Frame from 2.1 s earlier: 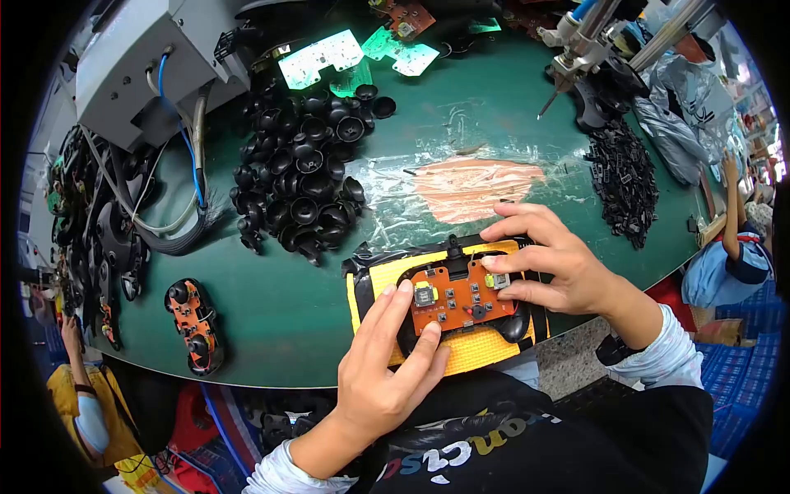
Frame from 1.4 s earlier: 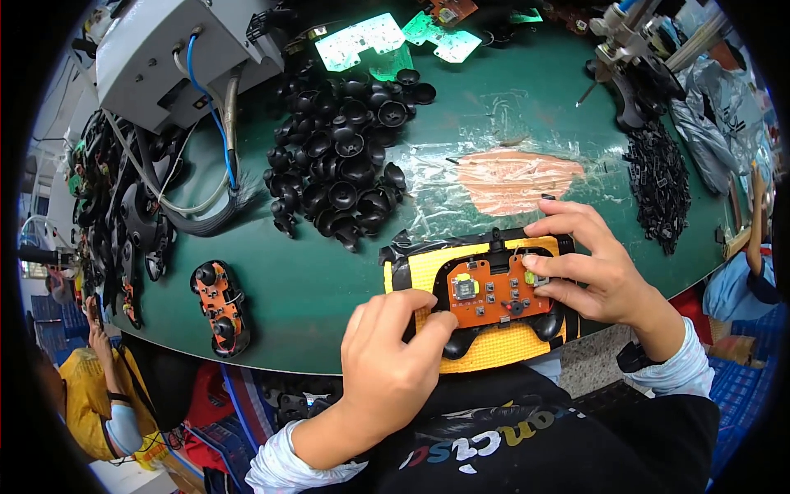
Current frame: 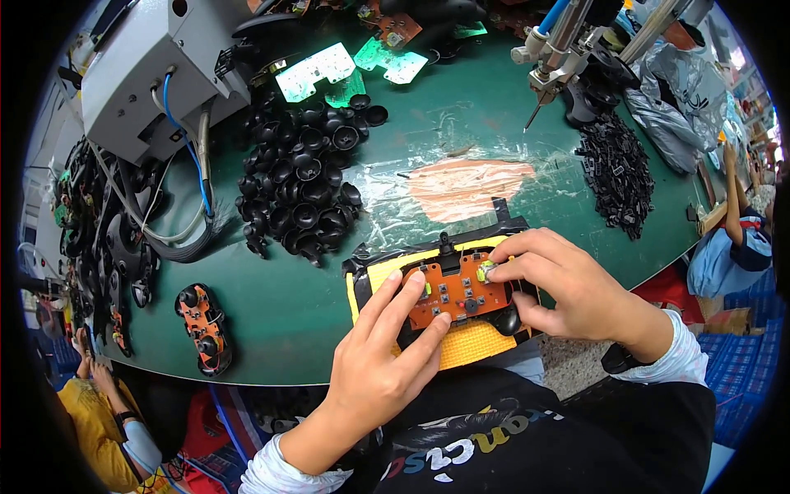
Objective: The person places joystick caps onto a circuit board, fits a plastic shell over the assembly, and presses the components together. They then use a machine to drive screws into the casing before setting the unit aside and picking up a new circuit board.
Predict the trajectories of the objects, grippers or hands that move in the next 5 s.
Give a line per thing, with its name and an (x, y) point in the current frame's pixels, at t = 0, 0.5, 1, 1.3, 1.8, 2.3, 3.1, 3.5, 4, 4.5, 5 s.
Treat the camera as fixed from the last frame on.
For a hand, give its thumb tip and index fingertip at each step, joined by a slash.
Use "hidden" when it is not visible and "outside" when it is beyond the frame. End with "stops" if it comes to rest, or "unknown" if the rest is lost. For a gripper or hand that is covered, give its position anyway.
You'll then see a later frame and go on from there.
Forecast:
left hand: (426, 345)/(442, 317) (426, 345)/(448, 318) (435, 345)/(450, 319) (436, 340)/(453, 314) (437, 389)/(427, 364) unknown
right hand: (515, 306)/(501, 279) (508, 328)/(492, 299) (485, 314)/(482, 295) (474, 292)/(473, 278) (542, 256)/(536, 253) (553, 261)/(550, 262) (558, 284)/(556, 283) (547, 306)/(548, 302) (525, 315)/(525, 306) (535, 310)/(537, 305) (544, 278)/(542, 276)

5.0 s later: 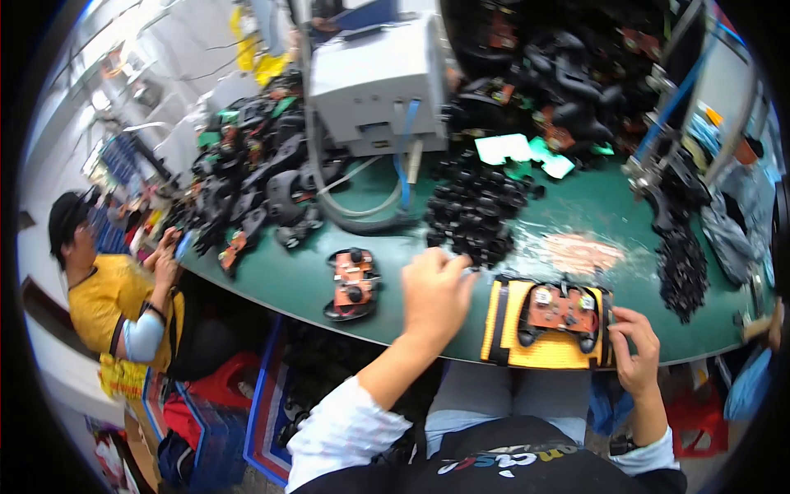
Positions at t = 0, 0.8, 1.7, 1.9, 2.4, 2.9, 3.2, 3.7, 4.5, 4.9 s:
black joystick cap: (538, 191) hidden (561, 190) (571, 210) (629, 297) (606, 313) (588, 309) (590, 298) stops
black joystick cap: hidden hidden hidden hidden hidden (493, 314) (512, 308) (537, 300) (548, 305) (551, 304)
left hand: (474, 279)/(466, 264) (491, 296)/(486, 279) (493, 312)/(489, 297) (492, 314)/(488, 299) (474, 320)/(471, 303) (490, 328)/(488, 306) (507, 327)/(508, 302) (530, 320)/(535, 294) (541, 324)/(556, 298) (547, 321)/(554, 299)
right hand: (619, 334)/(618, 332) (634, 310)/(633, 307) (567, 200)/(563, 189) (576, 215)/(570, 204) (630, 306)/(633, 294) (608, 332)/(614, 317) (592, 331)/(598, 316) stops

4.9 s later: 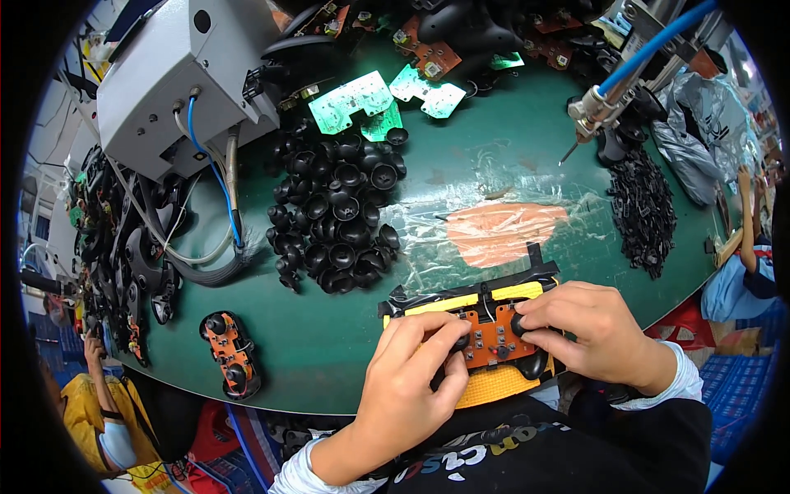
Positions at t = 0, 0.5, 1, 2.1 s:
left hand: (462, 352)/(463, 327) (466, 343)/(461, 316) (420, 371)/(412, 352) (469, 381)/(463, 357)
right hand: (531, 339)/(534, 323) (529, 329)/(534, 313) (551, 340)/(551, 317) (620, 310)/(579, 330)

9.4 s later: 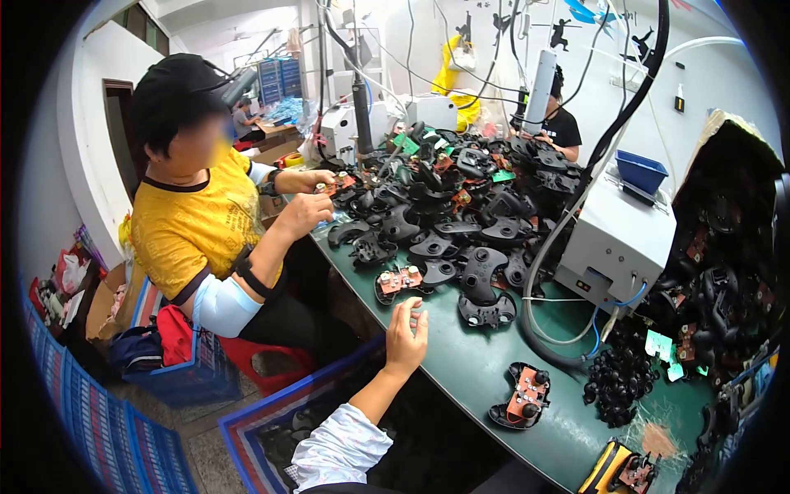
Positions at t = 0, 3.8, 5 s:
left hand: (426, 312)/(420, 298) (428, 324)/(427, 311) (593, 475)/(597, 459)
right hand: outside outside (644, 481)/(641, 472)

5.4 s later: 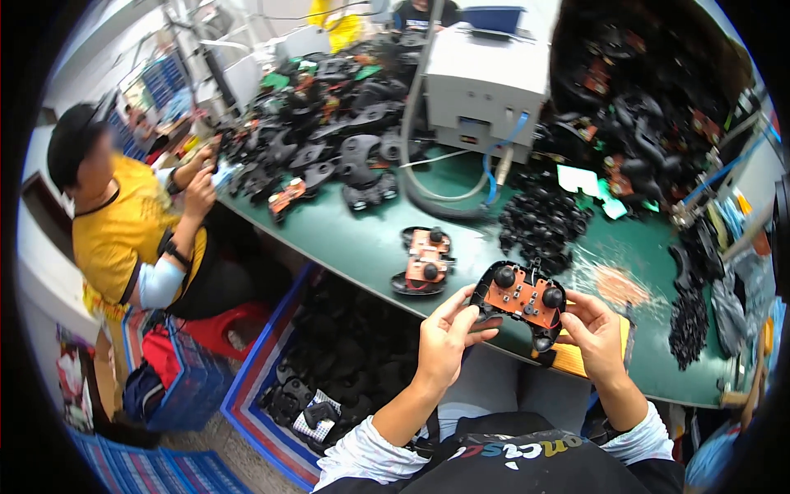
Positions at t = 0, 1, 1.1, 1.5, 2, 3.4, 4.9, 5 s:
black controller shell with orange circuit board: (522, 299) (460, 281) (467, 275) (463, 278) (457, 287) stops
black joystick cap: (552, 296) (465, 285) (473, 284) (472, 289) stops
black joystick cap: (504, 277) (414, 270) (422, 268) (422, 270) stops
left hand: (477, 310)/(476, 286) (380, 296)/(397, 278) (390, 295)/(404, 278) (407, 295)/(404, 280) (393, 282)/(402, 275) (391, 288)/(404, 278) (400, 280)/(408, 279) (400, 280)/(407, 279)
right hand: (563, 317)/(561, 295) (478, 305)/(481, 282) (484, 305)/(487, 283) (483, 310)/(486, 288) stops

